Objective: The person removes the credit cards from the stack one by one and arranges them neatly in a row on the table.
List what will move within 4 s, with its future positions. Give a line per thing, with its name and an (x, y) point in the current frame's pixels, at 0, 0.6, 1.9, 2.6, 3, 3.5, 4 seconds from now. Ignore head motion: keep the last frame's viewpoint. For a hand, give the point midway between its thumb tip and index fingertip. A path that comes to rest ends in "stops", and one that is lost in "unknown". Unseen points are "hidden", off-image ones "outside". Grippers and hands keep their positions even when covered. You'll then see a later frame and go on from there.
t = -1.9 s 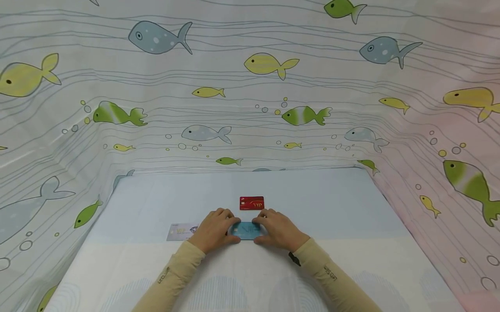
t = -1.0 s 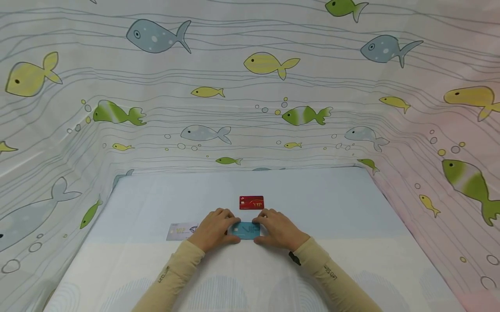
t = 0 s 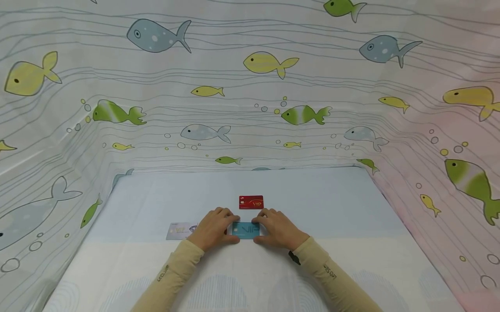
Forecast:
left hand: (235, 231) (236, 214) (240, 204) stops
right hand: (249, 233) (257, 223) (256, 204) stops

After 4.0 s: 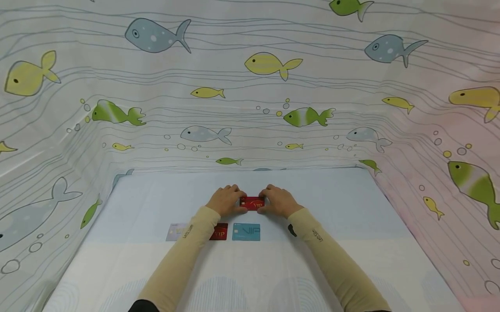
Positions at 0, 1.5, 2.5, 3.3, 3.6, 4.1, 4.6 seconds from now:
red VIP card: (252, 204) (253, 206) (263, 208) (273, 211) (275, 214) (276, 218) (277, 222)
left hand: (242, 204) (242, 206) (252, 209) (260, 212) (262, 215) (265, 221) (265, 224)
right hand: (254, 206) (255, 207) (266, 210) (276, 213) (278, 217) (280, 222) (279, 226)

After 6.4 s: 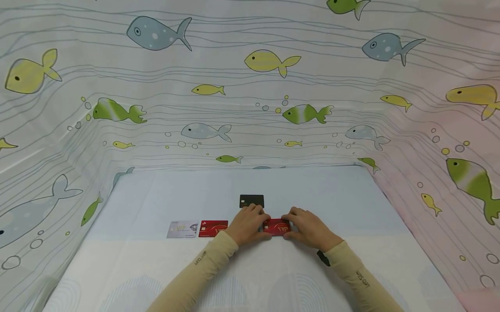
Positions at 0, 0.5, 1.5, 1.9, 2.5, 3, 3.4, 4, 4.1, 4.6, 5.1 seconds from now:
left hand: (266, 229) (266, 229) (267, 230) (266, 229) (258, 217) (247, 209) (241, 205) stops
right hand: (279, 230) (279, 230) (280, 231) (279, 231) (279, 228) (280, 225) (279, 221) (280, 215) (279, 214) (269, 207) (258, 203)

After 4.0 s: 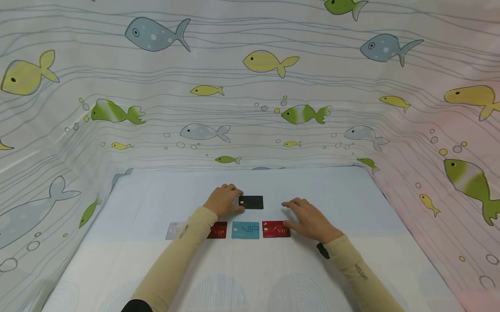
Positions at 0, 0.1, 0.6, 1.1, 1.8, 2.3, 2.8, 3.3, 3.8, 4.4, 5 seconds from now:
plain black card: (251, 202) (251, 202) (251, 202) (251, 202) (250, 202) (251, 202) (251, 202) (251, 201) (252, 202) (257, 204) (266, 211)
left hand: (239, 203) (239, 203) (240, 203) (240, 203) (240, 203) (240, 203) (240, 203) (240, 203) (241, 203) (246, 205) (254, 212)
right hand: (279, 216) (278, 215) (268, 208) (257, 204) (254, 204) (254, 204) (254, 204) (254, 204) (254, 203) (258, 207) (268, 213)

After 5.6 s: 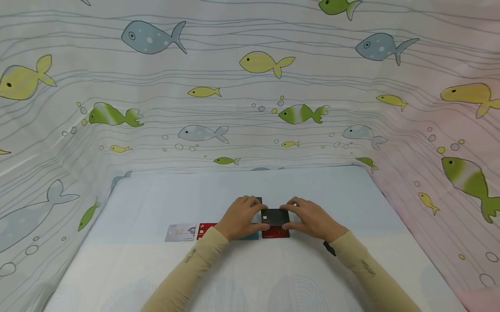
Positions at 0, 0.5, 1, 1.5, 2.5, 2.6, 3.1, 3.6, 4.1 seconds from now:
plain black card: (275, 217) (292, 222) (304, 223) (306, 226) (305, 229) (304, 229) (305, 231) (304, 231) (300, 231)
left hand: (263, 219) (280, 224) (291, 225) (293, 227) stops
right hand: (278, 220) (294, 225) (307, 226) (309, 228) (307, 232) (307, 232) (308, 233) (307, 233) (310, 228)

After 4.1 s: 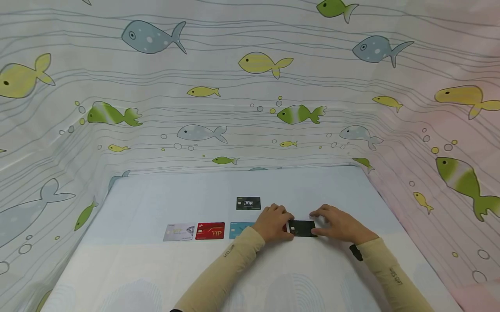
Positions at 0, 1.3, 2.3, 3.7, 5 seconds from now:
black patterned Vip card: (248, 203) (248, 203) (248, 203) (251, 202) (260, 201)
left hand: (289, 229) (244, 204) (239, 204) (240, 203) (248, 204)
right hand: (307, 226) (279, 215) (253, 206) (252, 204) (260, 204)

